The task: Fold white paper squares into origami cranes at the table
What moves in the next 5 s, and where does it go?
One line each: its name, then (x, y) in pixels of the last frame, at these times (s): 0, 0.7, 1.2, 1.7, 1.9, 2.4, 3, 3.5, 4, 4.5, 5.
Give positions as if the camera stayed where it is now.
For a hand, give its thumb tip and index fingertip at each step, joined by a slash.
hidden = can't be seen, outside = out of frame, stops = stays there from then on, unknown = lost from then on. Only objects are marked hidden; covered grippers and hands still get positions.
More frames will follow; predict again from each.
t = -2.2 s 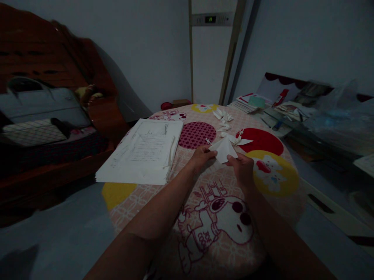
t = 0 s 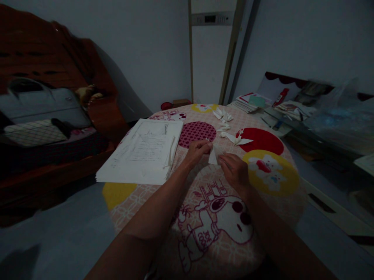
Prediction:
folded white paper square: (213, 156) (217, 161) (221, 155) (222, 152) (222, 151) (221, 147) (220, 154) (212, 160) stops
left hand: (213, 145)/(210, 152) (220, 154)/(222, 155) (224, 156)/(224, 148) (220, 153)/(219, 143) (219, 151)/(217, 141) (218, 150)/(216, 153) (206, 157)/(217, 149) (199, 162)/(209, 153) (204, 164)/(213, 156) (203, 162)/(212, 155) (210, 162)/(210, 151)
right hand: (221, 160)/(217, 158) (225, 160)/(222, 160) (227, 158)/(224, 159) (230, 157)/(227, 158) (232, 156)/(229, 157) (232, 157)/(232, 154) (227, 155)/(221, 153) (214, 170)/(219, 144) (217, 167)/(217, 146) (220, 164)/(218, 149) (220, 165)/(216, 155)

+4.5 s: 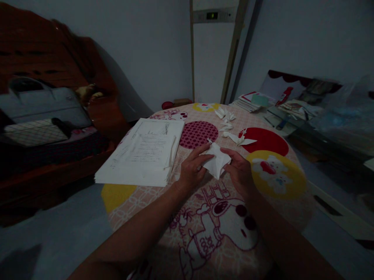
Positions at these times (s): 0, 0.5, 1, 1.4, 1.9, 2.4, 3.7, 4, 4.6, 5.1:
folded white paper square: (216, 161) (216, 163) (215, 164) (215, 165) (216, 164) (215, 166) (221, 170) stops
left hand: (205, 163)/(215, 157) (213, 163)/(213, 152) (211, 161)/(210, 156) (208, 162)/(211, 157) (212, 161)/(211, 155) (208, 162)/(213, 159) (216, 173)/(216, 168) (215, 170)/(215, 168) (214, 165)/(212, 167) (215, 161)/(208, 170)
right hand: (223, 166)/(221, 150) (223, 167)/(219, 157) (226, 168)/(221, 158) (225, 168)/(220, 157) (224, 167)/(221, 154) (225, 167)/(222, 161) (226, 167)/(219, 162) (225, 167)/(223, 159) (223, 168)/(226, 171) (224, 173)/(225, 172)

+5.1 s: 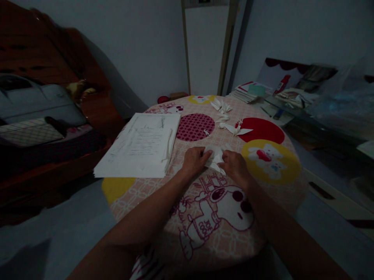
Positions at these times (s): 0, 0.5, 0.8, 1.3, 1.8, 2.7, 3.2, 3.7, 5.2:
left hand: (211, 151)/(205, 160) (210, 150)/(203, 161) (210, 149)/(202, 160) (212, 148)/(207, 152) (216, 149)/(213, 154) (215, 145)/(211, 156) (212, 144)/(207, 155) unknown
right hand: (220, 163)/(221, 162) (226, 169)/(219, 160) (221, 171)/(214, 170) (215, 169)/(217, 175) (214, 169)/(215, 174) (223, 153)/(222, 155) (218, 171)/(213, 173) (218, 170)/(208, 166) (223, 153)/(222, 154)

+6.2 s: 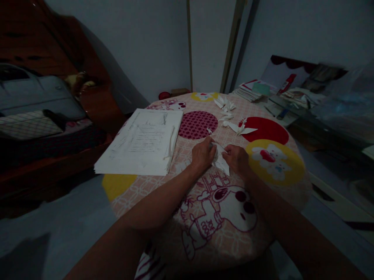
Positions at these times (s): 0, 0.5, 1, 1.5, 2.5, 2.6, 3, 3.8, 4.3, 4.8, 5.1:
left hand: (214, 146)/(213, 144) (213, 149)/(214, 141) (213, 145)/(212, 141) (213, 143)/(214, 137) (213, 160)/(213, 150) (214, 159)/(213, 150) (214, 154)/(212, 147) (210, 157)/(223, 155) (210, 158)/(222, 156) (210, 157)/(222, 156) (207, 152)/(218, 147)
right hand: (225, 153)/(224, 154) (224, 157)/(223, 156) (224, 166)/(224, 166) (222, 172)/(221, 173) (223, 173)/(218, 166) (223, 174)/(216, 167) (219, 184)/(217, 170) (220, 186)/(217, 171) (229, 186)/(222, 182) (222, 176)/(214, 171) (220, 170)/(213, 165)

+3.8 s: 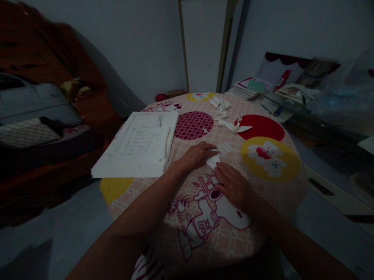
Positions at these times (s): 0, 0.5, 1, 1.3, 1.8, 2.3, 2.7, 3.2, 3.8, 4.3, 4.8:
left hand: (206, 157)/(219, 154) (206, 158)/(218, 156) (206, 157)/(218, 155) (203, 152)/(214, 147) (204, 152)/(209, 140) (204, 147)/(207, 143) (200, 143)/(206, 141) (209, 144)/(207, 142) (205, 146)/(206, 142) (205, 145)/(206, 141) (198, 142)/(203, 139)
right hand: (217, 185)/(213, 171) (225, 185)/(218, 181) (218, 175)/(210, 170) (216, 169)/(210, 164) (216, 170)/(210, 165) (215, 170)/(210, 165) (216, 170)/(209, 166) (215, 170)/(209, 166) (214, 170)/(210, 156) (214, 171)/(208, 158) (212, 172)/(207, 159)

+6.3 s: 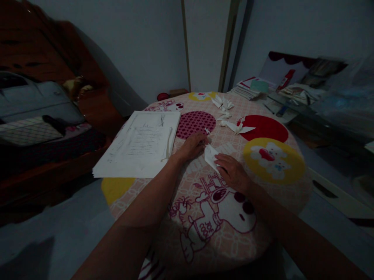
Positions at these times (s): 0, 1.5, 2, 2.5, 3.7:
left hand: (205, 145)/(209, 145) (204, 156)/(212, 151) (210, 155)/(210, 155) (207, 156)/(211, 149) (210, 163)/(205, 149)
right hand: (219, 167)/(213, 164) (227, 164)/(218, 158) (221, 160)/(219, 161) (223, 164)/(222, 161) (216, 176)/(209, 169)

